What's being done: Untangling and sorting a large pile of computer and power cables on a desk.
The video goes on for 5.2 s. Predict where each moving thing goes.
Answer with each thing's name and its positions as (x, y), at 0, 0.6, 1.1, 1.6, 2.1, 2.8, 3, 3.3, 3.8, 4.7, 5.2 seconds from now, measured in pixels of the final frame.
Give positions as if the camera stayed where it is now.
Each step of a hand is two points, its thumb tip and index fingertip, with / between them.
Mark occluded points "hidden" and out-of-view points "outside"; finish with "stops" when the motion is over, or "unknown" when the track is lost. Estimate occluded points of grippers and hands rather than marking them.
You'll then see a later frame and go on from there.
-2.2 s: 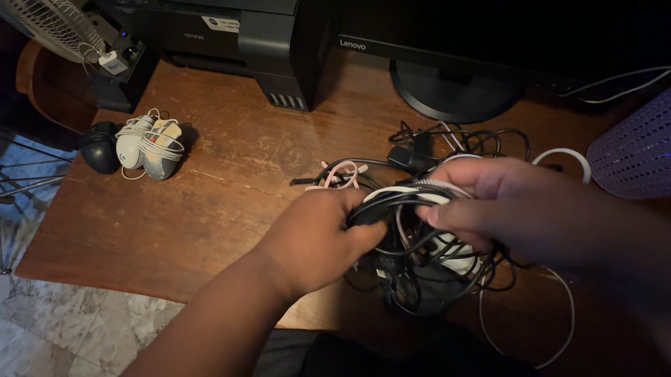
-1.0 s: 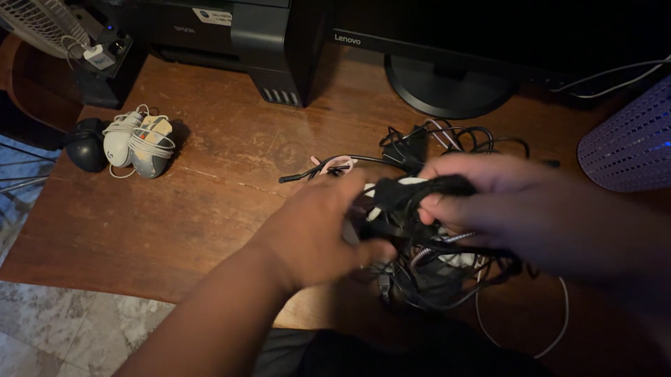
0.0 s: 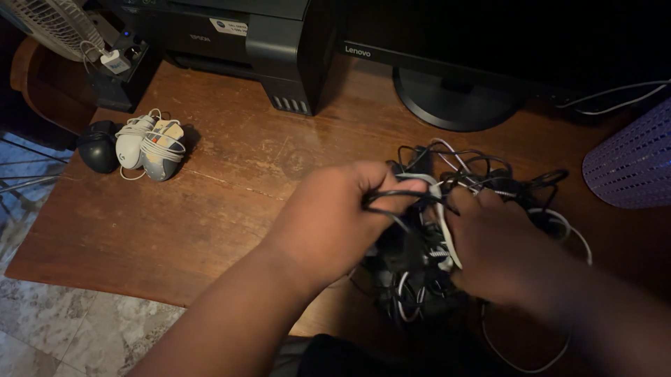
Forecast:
tangled bundle of cables and chargers: (430, 228) (437, 230) (441, 227) (426, 229) (428, 229) (426, 221) (405, 217) (391, 225) (394, 223) (417, 237) (418, 224)
left hand: (419, 194)/(392, 213) (433, 263)/(422, 215) (435, 198)/(433, 192) (396, 184)/(396, 172) (438, 246)/(422, 180) (388, 164)/(393, 152) (343, 147)/(352, 146) (326, 175)/(317, 169) (308, 190)/(289, 171) (411, 182)/(423, 204) (366, 158)/(388, 151)
right hand: (455, 280)/(436, 228) (446, 238)/(439, 223) (458, 234)/(450, 214) (479, 236)/(491, 213) (480, 214)/(509, 217) (452, 237)/(504, 130) (423, 243)/(457, 164) (466, 254)/(473, 226) (568, 205)/(571, 204) (457, 214)/(473, 223) (453, 292)/(476, 272)

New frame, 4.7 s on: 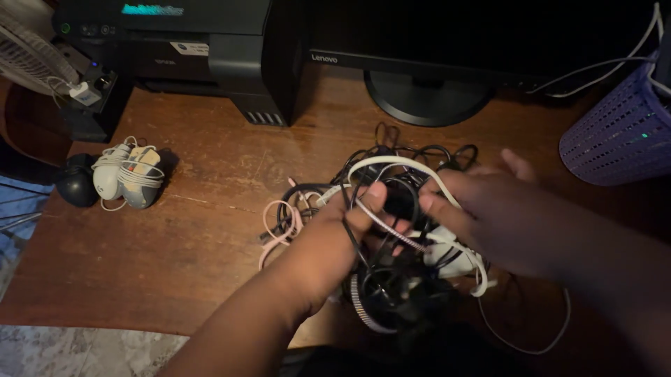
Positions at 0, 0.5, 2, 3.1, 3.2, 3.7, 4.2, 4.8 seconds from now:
tangled bundle of cables and chargers: (393, 236) (390, 222) (401, 217) (406, 216) (406, 219) (412, 222) (418, 223) (412, 217)
left hand: (376, 182)/(394, 202) (325, 164)/(347, 155) (108, 134)/(213, 141) (333, 176)/(333, 165) (337, 231)/(341, 194) (294, 222)/(290, 213) (280, 214)/(281, 201) (434, 292)/(390, 199)
right hand: (430, 208)/(449, 216) (436, 286)/(457, 264) (528, 161)/(524, 178) (485, 169)/(482, 187) (460, 198)/(451, 202) (472, 267)/(472, 227) (494, 264)/(500, 227) (454, 233)/(461, 218)

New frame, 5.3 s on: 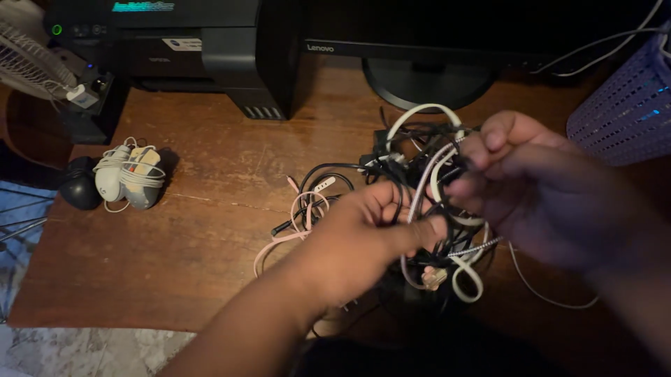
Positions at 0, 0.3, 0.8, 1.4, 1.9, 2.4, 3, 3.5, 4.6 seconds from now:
tangled bundle of cables and chargers: (409, 209) (416, 210) (396, 212) (408, 202) (420, 191) (428, 194) (399, 196) (382, 208) (413, 188)
left hand: (439, 229)/(431, 219) (384, 144)/(380, 165) (304, 171)/(294, 168) (460, 235)/(437, 201) (406, 198)/(376, 162) (430, 193)/(412, 162) (347, 169)/(323, 129) (331, 168)/(336, 179) (482, 223)/(507, 181)
right hand: (508, 169)/(506, 150) (454, 266)/(428, 237) (488, 234)/(485, 219) (451, 210)/(458, 209) (423, 247)/(430, 221) (411, 314)/(391, 232) (455, 257)/(449, 234) (454, 235)/(418, 198) (551, 202)/(533, 187)

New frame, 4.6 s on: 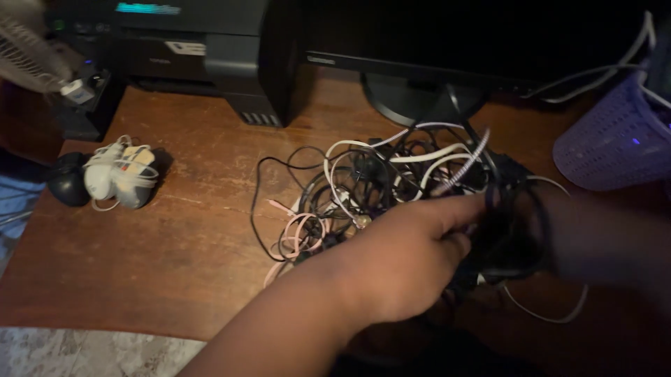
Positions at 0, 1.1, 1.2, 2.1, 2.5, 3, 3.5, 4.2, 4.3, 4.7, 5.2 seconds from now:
tangled bundle of cables and chargers: (404, 199) (400, 224) (398, 223) (380, 231) (362, 237) (359, 235) (371, 233) (362, 234) (364, 234) (399, 215) (384, 230)
left hand: (470, 237)/(495, 197) (407, 227)/(384, 152) (416, 238)/(382, 150) (314, 158)/(320, 184) (255, 192)/(267, 198) (287, 201)/(287, 157) (357, 230)/(339, 259) (206, 182)/(259, 225) (204, 186)/(262, 220) (317, 200)/(329, 168) (392, 256)/(383, 213)
right hand: (534, 218)/(517, 203) (429, 201)/(439, 191) (418, 208)/(427, 193) (426, 200)/(468, 203) (406, 214)/(442, 210) (381, 229)/(407, 237) (418, 181)/(408, 170) (425, 201)/(450, 207) (438, 183)/(454, 198) (480, 128)/(476, 150) (384, 201)/(402, 171)

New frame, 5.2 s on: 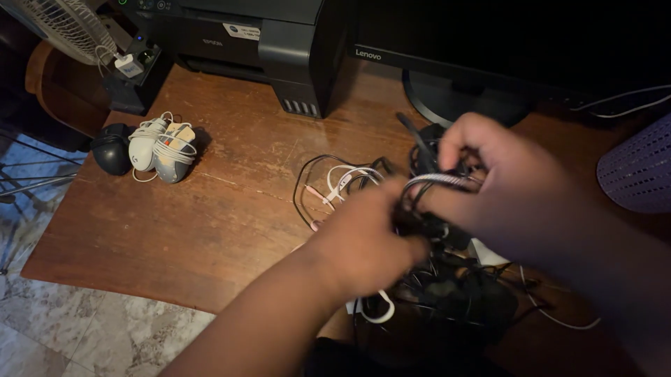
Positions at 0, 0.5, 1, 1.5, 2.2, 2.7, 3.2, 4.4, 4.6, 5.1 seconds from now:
tangled bundle of cables and chargers: (425, 230) (396, 235) (391, 231) (407, 236) (404, 229) (424, 225) (404, 225) (416, 210) (418, 216) (406, 211)
left hand: (433, 256)/(424, 213) (339, 204)/(335, 183) (319, 205)/(321, 191) (338, 264)/(341, 270) (410, 282)/(406, 262) (414, 213)/(409, 195) (337, 199)/(337, 139) (422, 229)/(410, 206) (428, 243)/(415, 215) (421, 220)/(414, 191)
right hand: (426, 201)/(447, 174) (436, 229)/(450, 186) (480, 208)/(495, 209) (484, 301)/(475, 271) (455, 246)/(434, 223) (479, 222)/(482, 201) (509, 230)/(500, 220) (454, 262)/(469, 197) (426, 251)/(453, 187) (425, 241)/(448, 200)

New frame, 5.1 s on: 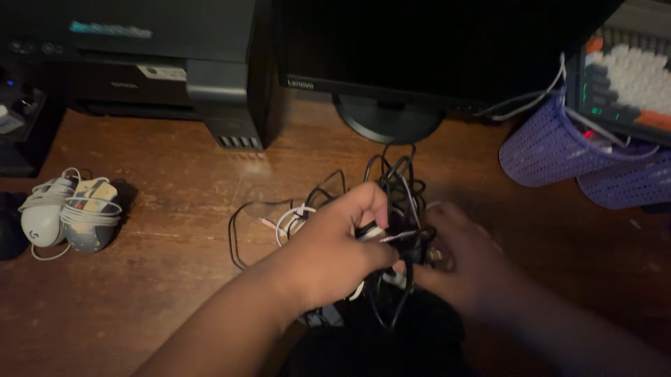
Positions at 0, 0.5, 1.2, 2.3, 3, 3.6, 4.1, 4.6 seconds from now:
tangled bundle of cables and chargers: (377, 246) (376, 253) (366, 250) (344, 250) (331, 259) (329, 259) (347, 251) (388, 231)
left hand: (397, 258)/(386, 231) (374, 244)/(373, 214) (394, 226)/(381, 215) (343, 209)/(346, 220) (312, 241)/(282, 199) (301, 239)/(264, 196) (307, 234)/(316, 245) (463, 261)/(472, 238)
right hand: (399, 272)/(409, 225) (415, 271)/(421, 244) (420, 220)/(414, 213) (405, 245)/(403, 254) (409, 245)/(421, 228) (399, 254)/(403, 226) (454, 234)/(454, 249) (497, 253)/(478, 264)

